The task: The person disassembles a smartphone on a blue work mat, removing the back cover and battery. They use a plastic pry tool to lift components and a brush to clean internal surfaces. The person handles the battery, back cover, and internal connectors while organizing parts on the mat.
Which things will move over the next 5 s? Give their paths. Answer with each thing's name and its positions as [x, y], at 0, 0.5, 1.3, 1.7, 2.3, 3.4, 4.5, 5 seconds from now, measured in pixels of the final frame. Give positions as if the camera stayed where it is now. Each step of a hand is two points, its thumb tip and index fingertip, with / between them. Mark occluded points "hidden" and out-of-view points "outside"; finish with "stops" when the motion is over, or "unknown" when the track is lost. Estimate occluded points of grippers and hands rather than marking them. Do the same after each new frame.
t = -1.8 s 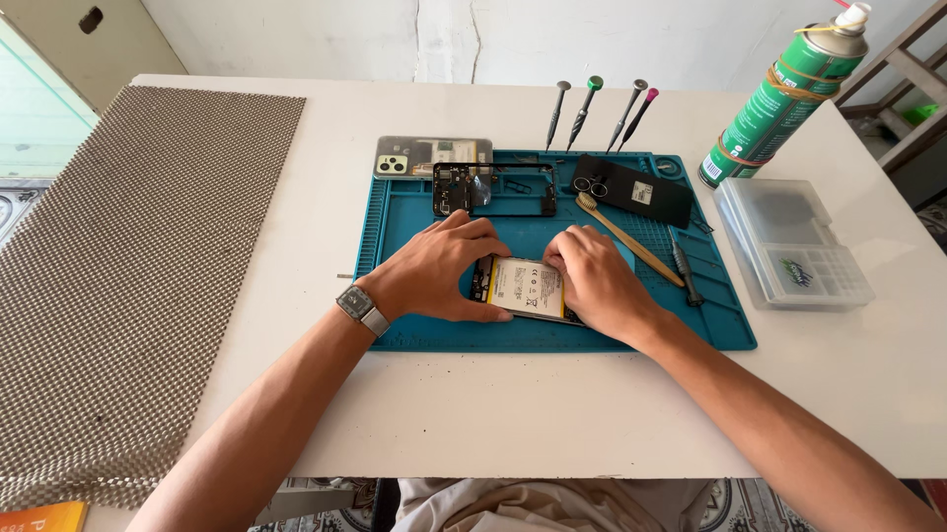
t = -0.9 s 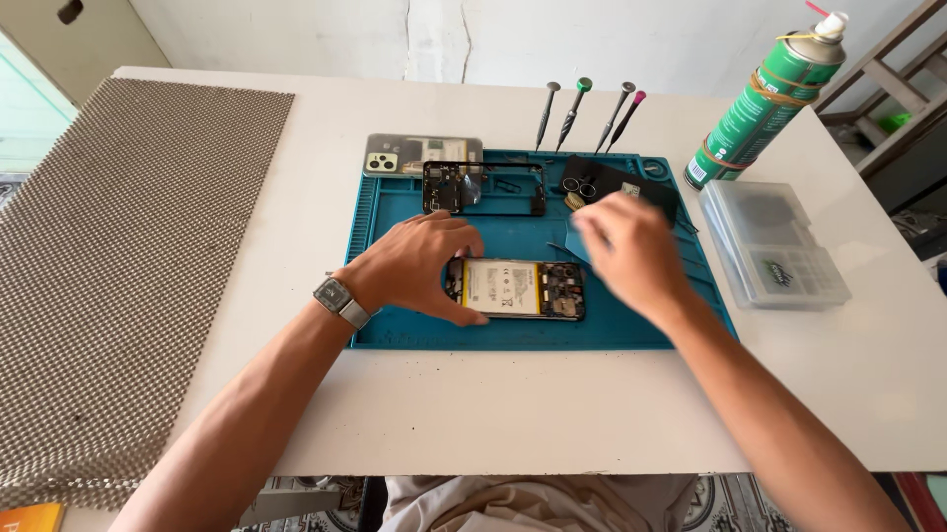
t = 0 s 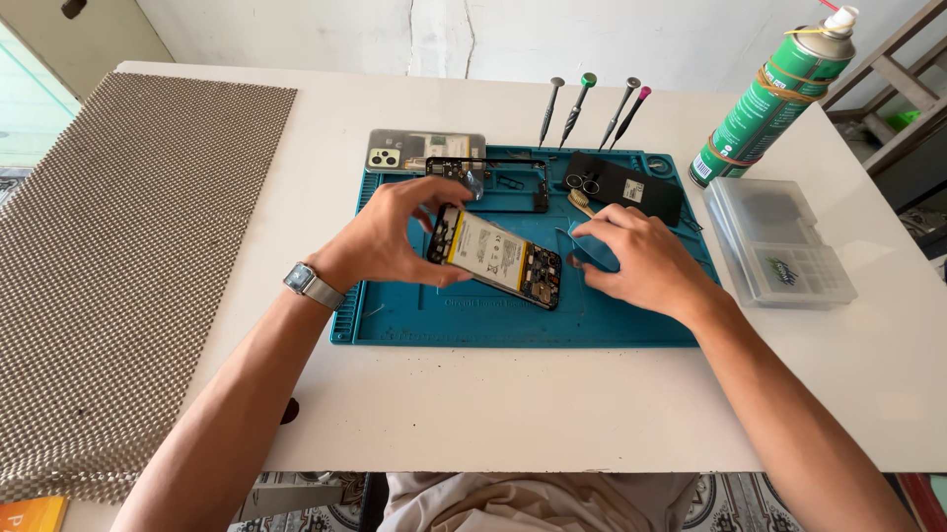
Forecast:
opened smartphone chassis: [494, 257] [481, 227] [477, 240] [486, 241] [521, 245] [510, 262] stops
white battery with yellow edges: [487, 251] [474, 220] [468, 231] [477, 234] [509, 238] [501, 259] stops
small metal opening pick: [574, 260] [570, 257] hidden hidden [522, 264] [513, 284] [504, 299] [505, 301]
left hand: [460, 277]/[467, 199] [449, 185]/[446, 147] [442, 187]/[450, 167] [449, 196]/[457, 169] [473, 211]/[490, 190] [476, 302]/[455, 232] [482, 295]/[469, 248] [489, 297]/[470, 248]
right hand: [584, 272]/[579, 235] [575, 271]/[570, 253] [588, 258]/[587, 247] [577, 242]/[580, 234] [534, 274]/[536, 263] [518, 292]/[520, 285] [513, 327]/[503, 317] [544, 310]/[502, 310]

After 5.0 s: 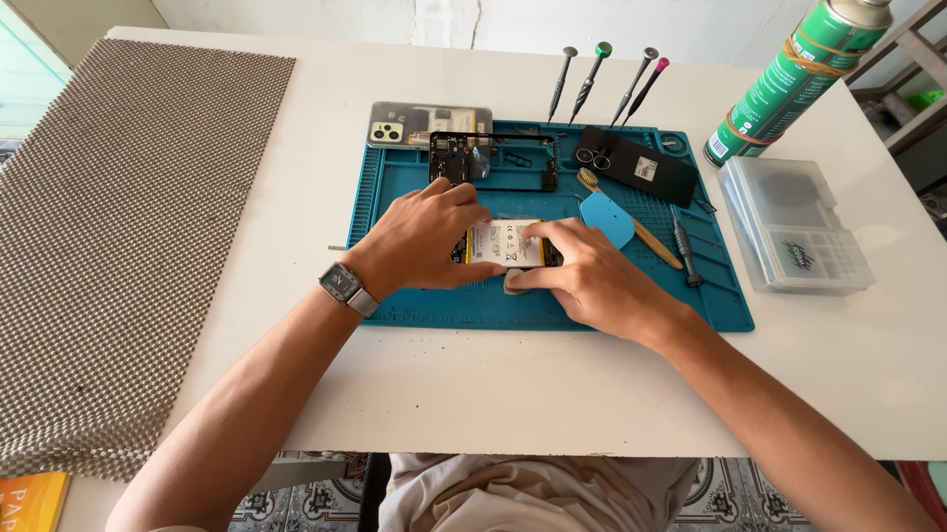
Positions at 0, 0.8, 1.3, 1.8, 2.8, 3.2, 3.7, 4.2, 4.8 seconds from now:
opened smartphone chassis: [516, 244] [516, 247] [514, 247] [519, 247] [529, 254] [538, 260] stops
white battery with yellow edges: [506, 242] [507, 246] [505, 244] [506, 244] [523, 222] [535, 219] [572, 209] stops
small metal opening pick: [513, 281] [512, 282] [511, 282] [514, 282] [513, 281] [513, 281] [511, 281] [510, 285] [495, 290]
left hand: [496, 276]/[477, 226] [492, 286]/[479, 227] [507, 293]/[500, 223] [507, 296]/[498, 224] [509, 299]/[501, 186] [505, 298]/[492, 202] [505, 297]/[500, 204] [515, 284]/[501, 241] [503, 244]/[499, 225]
right hand: [554, 290]/[510, 290] [533, 296]/[519, 276] [543, 300]/[517, 290] [539, 278]/[520, 239] [557, 223]/[554, 214] [569, 205]/[570, 206] [612, 178]/[607, 184] [615, 181]/[600, 184] [616, 183]/[598, 185]

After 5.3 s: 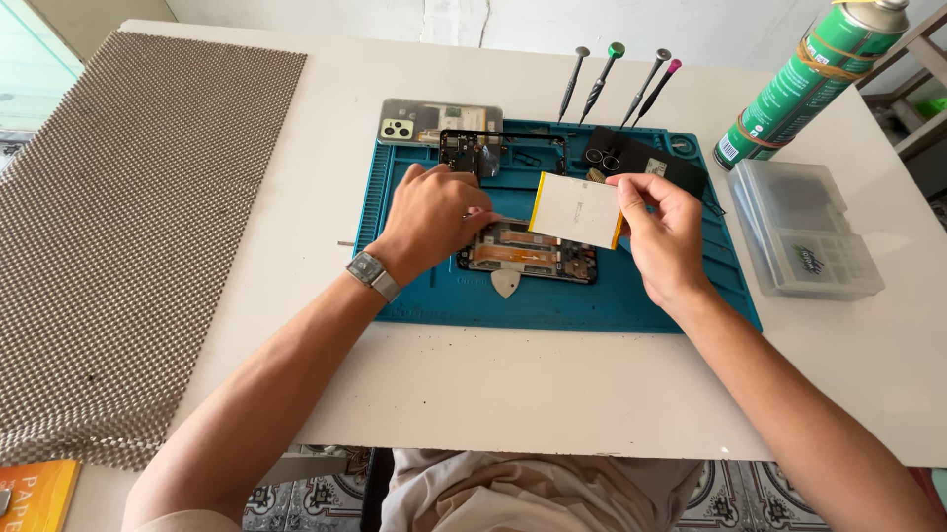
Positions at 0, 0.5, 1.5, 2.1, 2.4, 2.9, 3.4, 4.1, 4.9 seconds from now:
opened smartphone chassis: [528, 253] [529, 242] [529, 242] [529, 242] [529, 242] [526, 244] [523, 267] [512, 188] [500, 195]
white battery with yellow edges: [577, 210] [567, 195] [552, 214] [556, 207] [575, 186] [590, 201] stops
left hand: [493, 219]/[486, 217] [526, 211]/[508, 174] [518, 224]/[511, 217] [514, 216]/[500, 200] [485, 278]/[484, 192] [484, 289]/[477, 219] [509, 268]/[508, 247] [523, 218]/[510, 181] [525, 229]/[526, 206]
right hand: [621, 180]/[604, 181] [598, 204]/[596, 178] [584, 231]/[585, 205] [584, 211]/[595, 202] [606, 194]/[614, 189] [608, 222]/[613, 211] [614, 224]/[614, 212] [612, 240]/[603, 217] [566, 248]/[566, 226]

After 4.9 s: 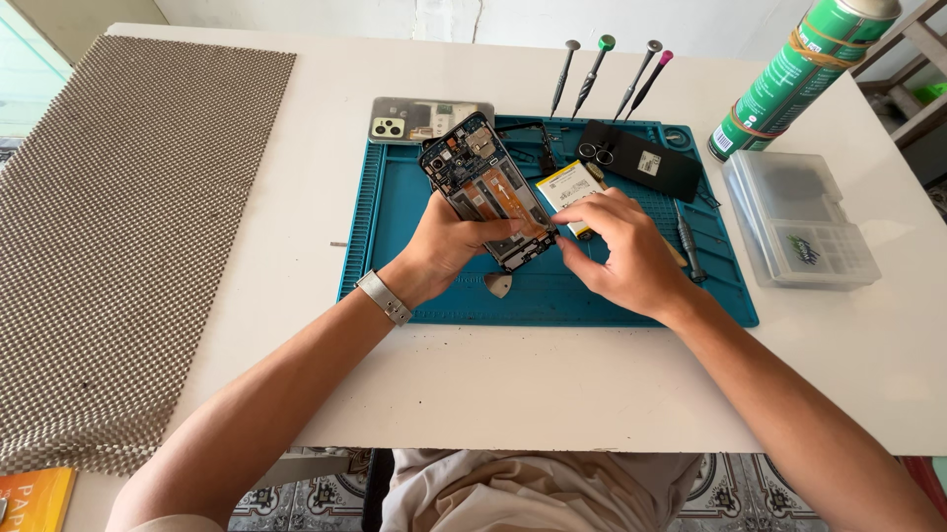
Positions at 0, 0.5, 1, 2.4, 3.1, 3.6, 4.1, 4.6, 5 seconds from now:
left hand: [516, 228]/[517, 204] [518, 228]/[521, 207] [516, 213]/[515, 186] [525, 219]/[524, 195] [524, 218]/[522, 194] [522, 219]/[521, 193] [528, 223]/[524, 194] [534, 235]/[537, 209] [534, 236]/[535, 210]
right hand: [558, 246]/[557, 224] [552, 255]/[546, 229] [554, 256]/[551, 205] [555, 262]/[561, 203] [555, 254]/[570, 193] [557, 253]/[555, 212] [564, 238]/[562, 200] [568, 233]/[572, 215] [580, 229]/[569, 220]

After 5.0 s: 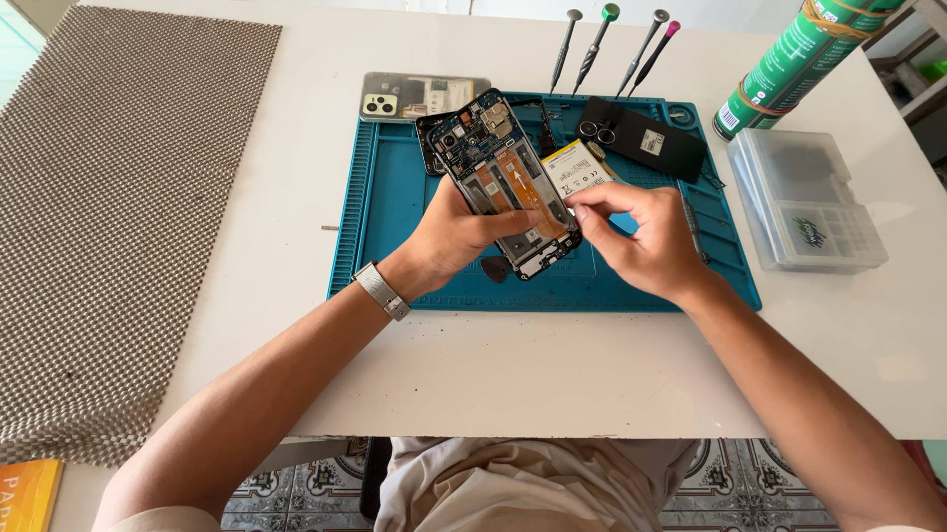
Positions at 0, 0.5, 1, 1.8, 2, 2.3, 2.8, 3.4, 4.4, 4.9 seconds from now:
right hand: [582, 213]/[571, 204] [581, 215]/[571, 210] [579, 218]/[570, 213] [583, 220]/[574, 215] [582, 222]/[574, 217] [578, 225]/[575, 217] [563, 231]/[568, 208] [553, 241]/[559, 213] stops

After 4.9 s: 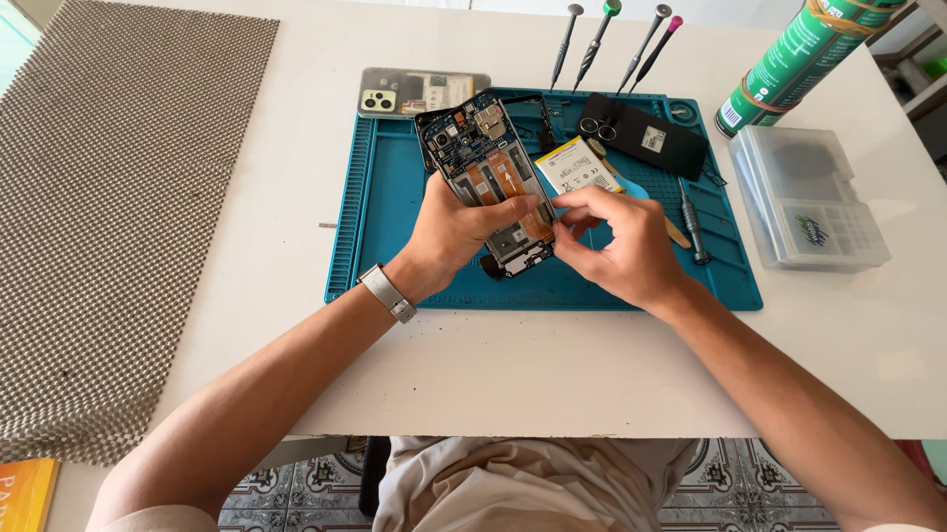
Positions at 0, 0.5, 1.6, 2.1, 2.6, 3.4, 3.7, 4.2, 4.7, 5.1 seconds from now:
right hand: [555, 232]/[554, 203] [558, 235]/[556, 206] [556, 233]/[555, 205] [561, 233]/[554, 217] [562, 228]/[554, 221] [560, 225]/[555, 226] stops

